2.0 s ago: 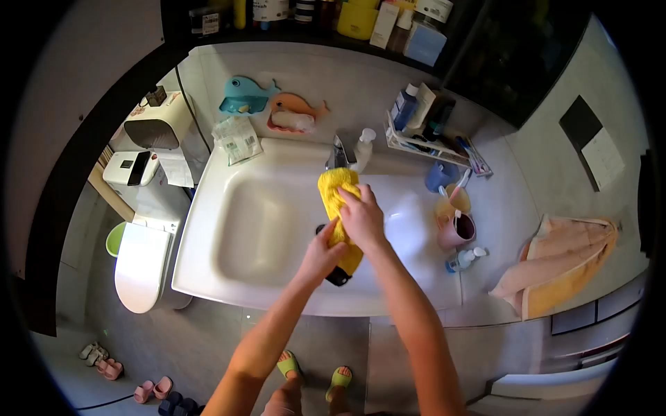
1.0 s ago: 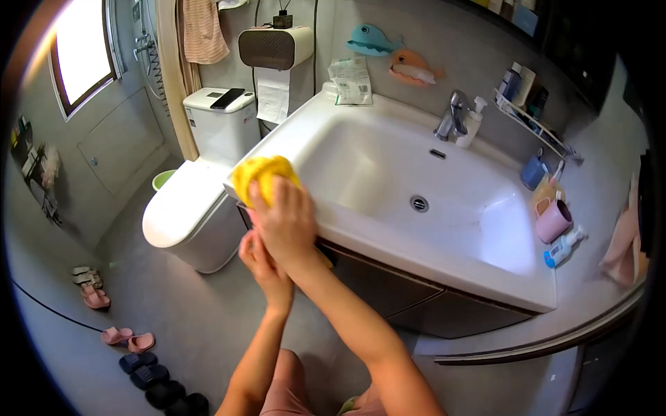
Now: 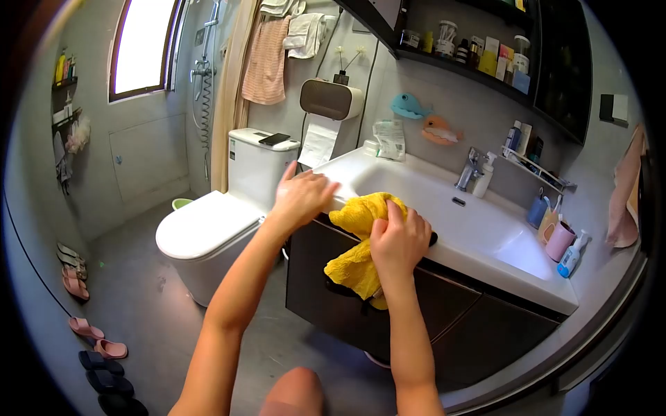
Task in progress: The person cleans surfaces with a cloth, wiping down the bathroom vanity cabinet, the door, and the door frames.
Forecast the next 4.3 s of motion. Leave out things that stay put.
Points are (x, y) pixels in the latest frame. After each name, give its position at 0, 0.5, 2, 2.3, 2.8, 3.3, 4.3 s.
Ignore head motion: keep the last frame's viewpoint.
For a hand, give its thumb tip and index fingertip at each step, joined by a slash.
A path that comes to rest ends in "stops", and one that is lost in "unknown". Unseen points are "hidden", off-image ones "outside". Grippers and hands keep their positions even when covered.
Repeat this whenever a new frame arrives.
yellow and black cleaning cloth: (362, 241) (280, 237) (490, 386) (523, 343) (524, 340) (497, 324) (452, 295)
left hand: (335, 187)/(327, 182) (260, 284)/(252, 270) (425, 314)/(455, 336) (461, 359)/(469, 347) (470, 332)/(485, 318) (463, 322)/(470, 297) (390, 311)/(403, 291)
right hand: (385, 217)/(391, 204) (273, 216)/(271, 212) (509, 389)/(510, 380) (519, 343)/(544, 334) (536, 325)/(540, 309) (492, 329)/(493, 319) (440, 297)/(442, 285)

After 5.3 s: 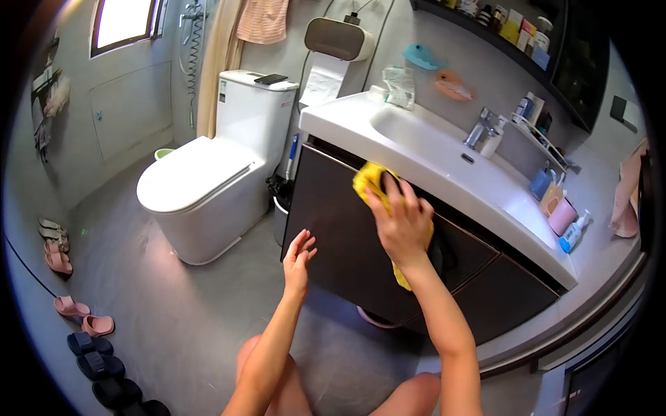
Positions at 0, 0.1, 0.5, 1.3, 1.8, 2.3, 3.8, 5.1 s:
yellow and black cleaning cloth: (387, 203) (345, 182) (323, 268) (324, 277) (458, 283) (402, 234) (461, 291) (526, 307)
left hand: (307, 252)/(305, 231) (298, 258)/(298, 239) (283, 269)/(283, 257) (288, 265)/(296, 265) (375, 288)/(378, 278) (320, 272)/(317, 248) (395, 313)/(409, 301) (424, 316)/(439, 300)
right hand: (380, 207)/(371, 190) (339, 186)/(329, 168) (294, 274)/(288, 263) (297, 283)/(294, 274) (478, 281)/(504, 282) (398, 237)/(397, 214) (464, 296)/(465, 289) (528, 300)/(538, 293)

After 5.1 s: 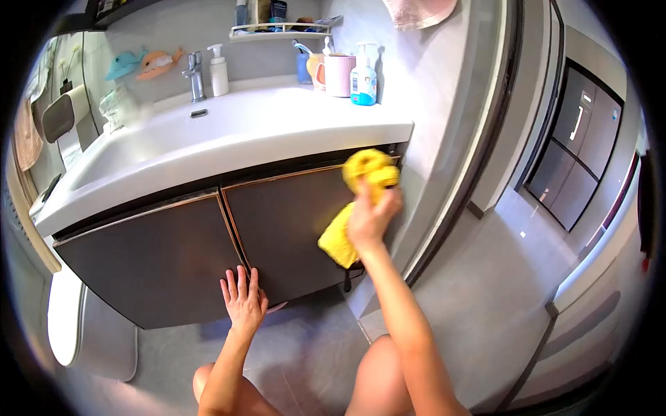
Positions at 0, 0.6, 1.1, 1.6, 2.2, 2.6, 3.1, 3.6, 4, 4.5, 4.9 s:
yellow and black cleaning cloth: (359, 203) (324, 227) (278, 288) (343, 266) (369, 224) (268, 274) (360, 278) (163, 323) (157, 323) (284, 284) (355, 228)
left hand: (259, 292)/(254, 269) (252, 301)/(246, 271) (245, 314)/(232, 286) (254, 319)/(246, 291) (250, 321)/(247, 294) (220, 325)/(216, 309) (195, 337)/(182, 323) (144, 343)/(148, 334) (141, 348)/(144, 339) (234, 337)/(229, 328) (307, 292)/(308, 277)
right hand: (357, 193)/(362, 177) (332, 225)/(330, 207) (264, 304)/(251, 297) (341, 261)/(345, 253) (365, 216)/(376, 195) (249, 291)/(236, 283) (351, 299)/(342, 295) (151, 333)/(141, 325) (156, 340)/(144, 333) (287, 295)/(272, 293) (361, 216)/(364, 191)

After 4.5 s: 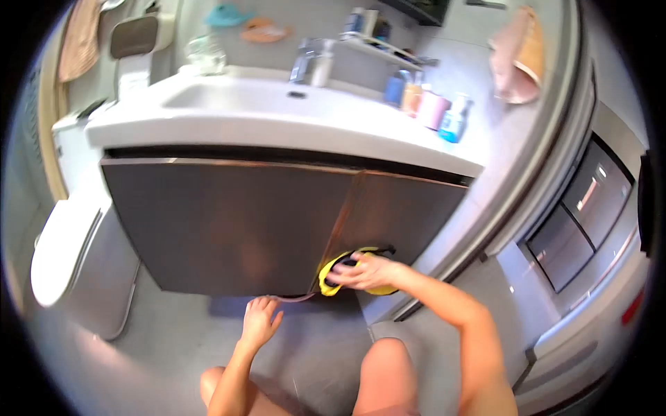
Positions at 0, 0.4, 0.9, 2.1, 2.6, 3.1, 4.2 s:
yellow and black cleaning cloth: (354, 268) (427, 231) (533, 142) (557, 125) (579, 27) (584, 28) hidden
left hand: (283, 314)/(280, 303) (391, 272)/(395, 260) (490, 213)/(493, 191) (477, 224)/(479, 197) (600, 72)/(594, 72) unknown
right hand: (352, 279)/(340, 274) (430, 223)/(441, 204) (546, 117)/(560, 111) (553, 117)/(557, 108) unknown

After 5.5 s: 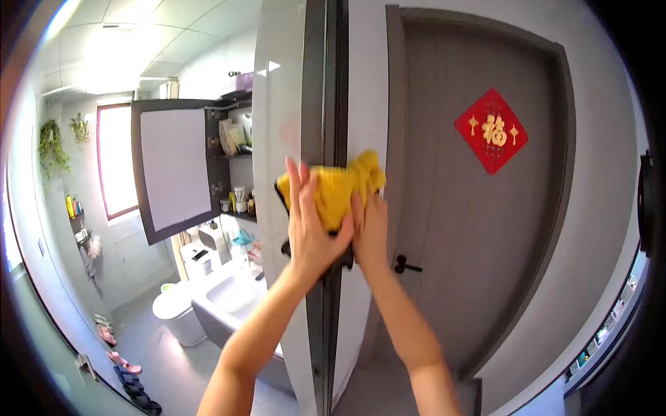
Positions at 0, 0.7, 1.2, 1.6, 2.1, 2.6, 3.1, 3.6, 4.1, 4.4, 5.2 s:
yellow and black cleaning cloth: (333, 196) (333, 275) (332, 288) (331, 354) (327, 338) (339, 351) (355, 294) (334, 304) (425, 329) (470, 311) (513, 253)
left hand: (342, 210)/(312, 169) (338, 292)/(317, 268) (336, 301)/(316, 277) (335, 361)/(318, 346) (334, 346)/(304, 326) (342, 368)/(339, 357) (364, 317)/(369, 297) (324, 324)/(312, 305) (405, 354)/(401, 335) (474, 311)/(465, 299) (512, 242)/(516, 239)
right hand: (350, 198)/(359, 184) (345, 280)/(356, 264) (345, 292)/(354, 275) (339, 353)/(346, 342) (342, 337)/(353, 321) (344, 346)/(356, 327) (358, 275)/(359, 257) (340, 301)/(353, 281) (443, 322)/(437, 304) (476, 309)/(476, 289) (519, 249)/(532, 242)

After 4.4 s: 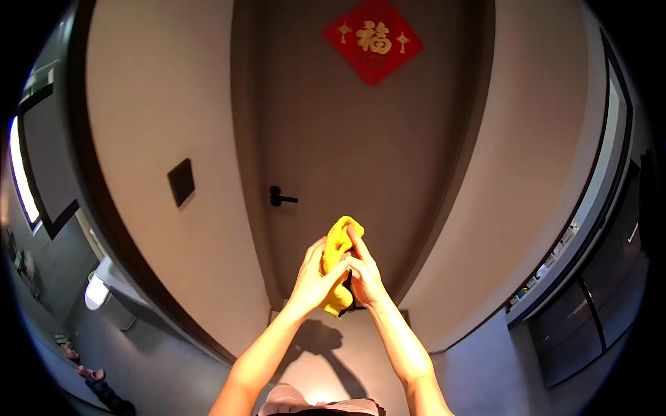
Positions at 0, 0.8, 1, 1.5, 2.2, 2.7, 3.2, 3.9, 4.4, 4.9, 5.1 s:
yellow and black cleaning cloth: (338, 260) (413, 177) (461, 139) (474, 107) (487, 53) (452, 184) (469, 113) (470, 119) (444, 204) (463, 149) (442, 202)
left hand: (341, 261)/(331, 244) (410, 163)/(417, 160) (434, 152)/(440, 149) (454, 119)/(457, 112) (461, 102)/(462, 94) (434, 130)/(438, 129) (439, 157)/(443, 153) (443, 161)/(448, 154) (430, 209)/(434, 204) (426, 177)/(433, 172) (420, 183)/(425, 180)
right hand: (346, 258)/(348, 229) (421, 172)/(440, 165) (465, 123)/(489, 122) (470, 103)/(480, 88) (465, 42)/(464, 35) (438, 178)/(435, 167) (466, 109)/(472, 91) (468, 106)/(483, 97) (442, 199)/(457, 196) (450, 140)/(452, 129) (431, 196)/(432, 185)

